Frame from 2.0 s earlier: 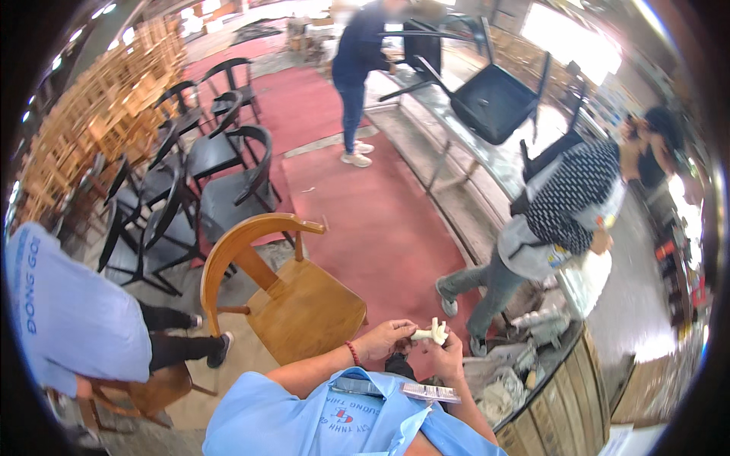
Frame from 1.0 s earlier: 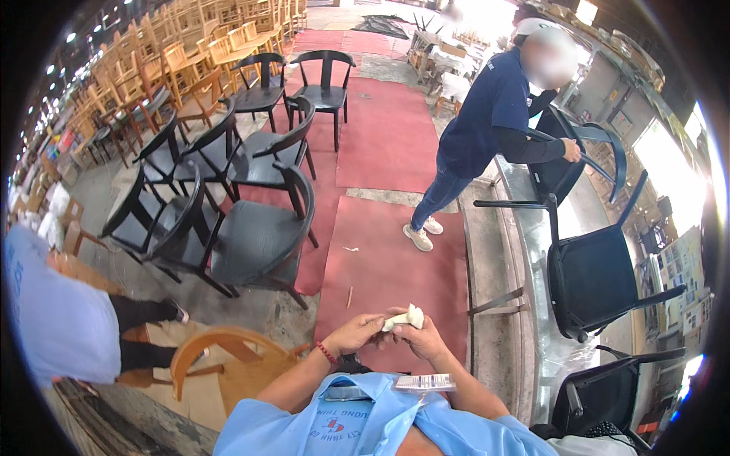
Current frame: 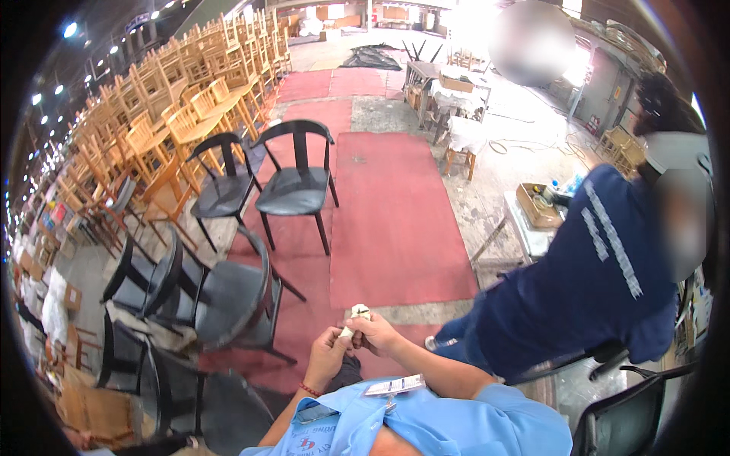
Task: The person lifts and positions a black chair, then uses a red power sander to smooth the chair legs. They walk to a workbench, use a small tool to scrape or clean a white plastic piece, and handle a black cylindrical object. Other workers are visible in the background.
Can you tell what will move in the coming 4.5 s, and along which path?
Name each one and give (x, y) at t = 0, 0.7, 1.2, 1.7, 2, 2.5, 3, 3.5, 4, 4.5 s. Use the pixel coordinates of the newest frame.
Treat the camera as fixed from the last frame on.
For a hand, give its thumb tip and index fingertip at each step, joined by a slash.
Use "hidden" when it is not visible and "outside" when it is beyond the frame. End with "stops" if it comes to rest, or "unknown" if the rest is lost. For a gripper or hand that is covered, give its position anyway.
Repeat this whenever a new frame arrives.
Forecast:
white plastic piece: (355, 320) (402, 178) (407, 114) (424, 121) (414, 103) (401, 81) (405, 84) (418, 72) (427, 72) (425, 71)
left hand: (346, 334)/(350, 336) (392, 183)/(395, 182) (374, 120)/(376, 122) (384, 89)/(386, 92) (376, 109)/(375, 113) (332, 130)/(330, 132) (375, 78)/(375, 81) (378, 82)/(377, 84) (402, 88)/(400, 90) (415, 93)/(414, 95)
right hand: (347, 321)/(350, 326) (402, 175)/(399, 179) (403, 112)/(404, 114) (423, 120)/(426, 123) (414, 102)/(415, 103) (400, 80)/(401, 81) (405, 84)/(407, 86) (419, 72)/(419, 75) (429, 73)/(432, 79) (424, 71)/(429, 77)

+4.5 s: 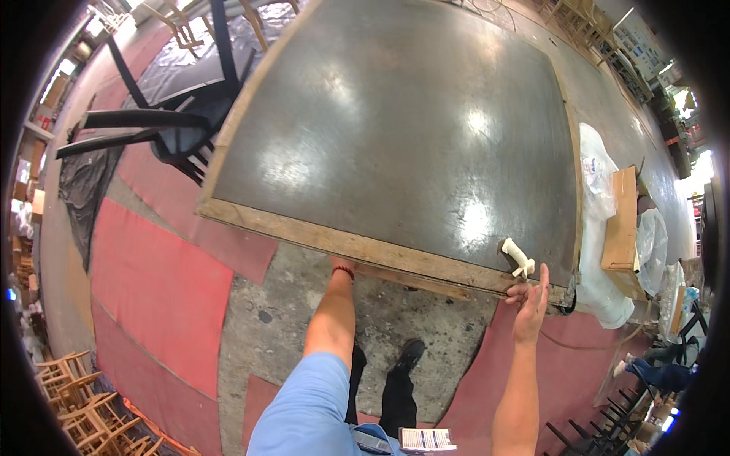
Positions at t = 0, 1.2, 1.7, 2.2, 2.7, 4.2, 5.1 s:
small black bottle: hidden hidden (590, 401) (566, 358) (572, 325) (531, 325) (515, 355)
black bottle cap: hidden hidden hidden hidden (612, 321) (584, 299) (564, 275)
black-stained plastic cup: (572, 301) (572, 301) (572, 301) (572, 301) (572, 301) (572, 301) (554, 295)
left hand: (357, 240)/(348, 238) (604, 366)/(610, 358) (600, 402)/(604, 390) (567, 370)/(574, 357) (572, 338)/(578, 314) (530, 348)/(533, 332) (514, 369)/(521, 360)
right hand: (538, 284)/(542, 265) (637, 354)/(622, 357) (625, 383)/(621, 376) (602, 368)/(593, 351) (606, 350)/(608, 322) (584, 319)/(588, 297) (558, 303)/(556, 300)

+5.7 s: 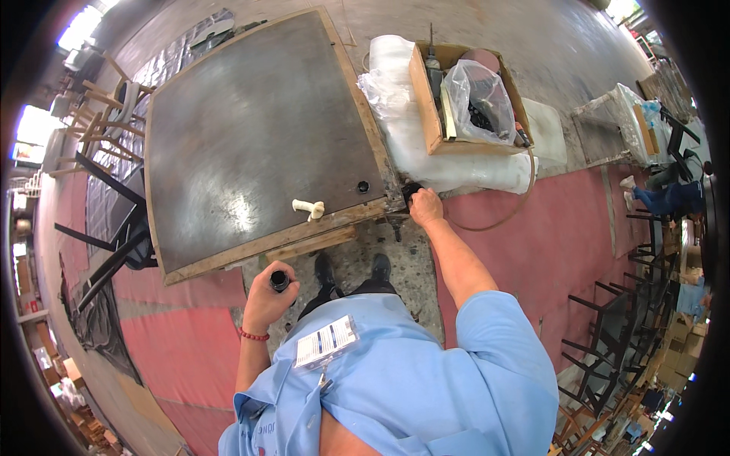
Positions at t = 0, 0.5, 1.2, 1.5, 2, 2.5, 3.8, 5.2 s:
small black bottle: (279, 280) (279, 277) (277, 268) (276, 266) (296, 254) (323, 255) (326, 263) (333, 261)
black-stained plastic cup: (412, 193) (412, 193) (387, 181) (389, 180) (384, 197) (352, 257) (331, 272) (334, 272)
left hand: (294, 286)/(289, 281) (293, 282)/(288, 277) (294, 271)/(287, 266) (294, 269)/(286, 265) (310, 263)/(296, 247) (336, 271)/(327, 246) (341, 280)/(335, 256) (346, 280)/(341, 254)
right hand: (412, 203)/(413, 203) (415, 200)/(420, 200) (389, 193)/(406, 167) (375, 189)/(404, 170) (380, 210)/(388, 180) (378, 265)/(363, 233) (364, 267)/(348, 248) (368, 267)/(346, 250)

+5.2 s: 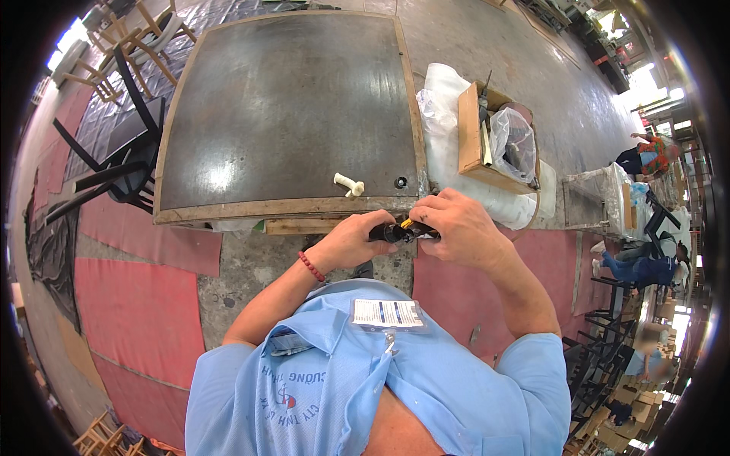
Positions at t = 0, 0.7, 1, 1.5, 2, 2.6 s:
small black bottle: (383, 233) (420, 215) (437, 207) (443, 198) stops
black-stained plastic cup: (420, 229) (451, 213) (466, 208) (473, 198) (476, 198) (485, 196)
left hand: (392, 252)/(391, 228) (429, 235)/(426, 213) (445, 228)/(443, 207) (452, 221)/(451, 199) (452, 223)/(451, 200) (458, 218)/(455, 196)
right hand: (427, 240)/(416, 220) (459, 223)/(449, 201) (476, 218)/(467, 197) (482, 212)/(472, 189) (484, 211)/(475, 188) (494, 207)/(482, 183)

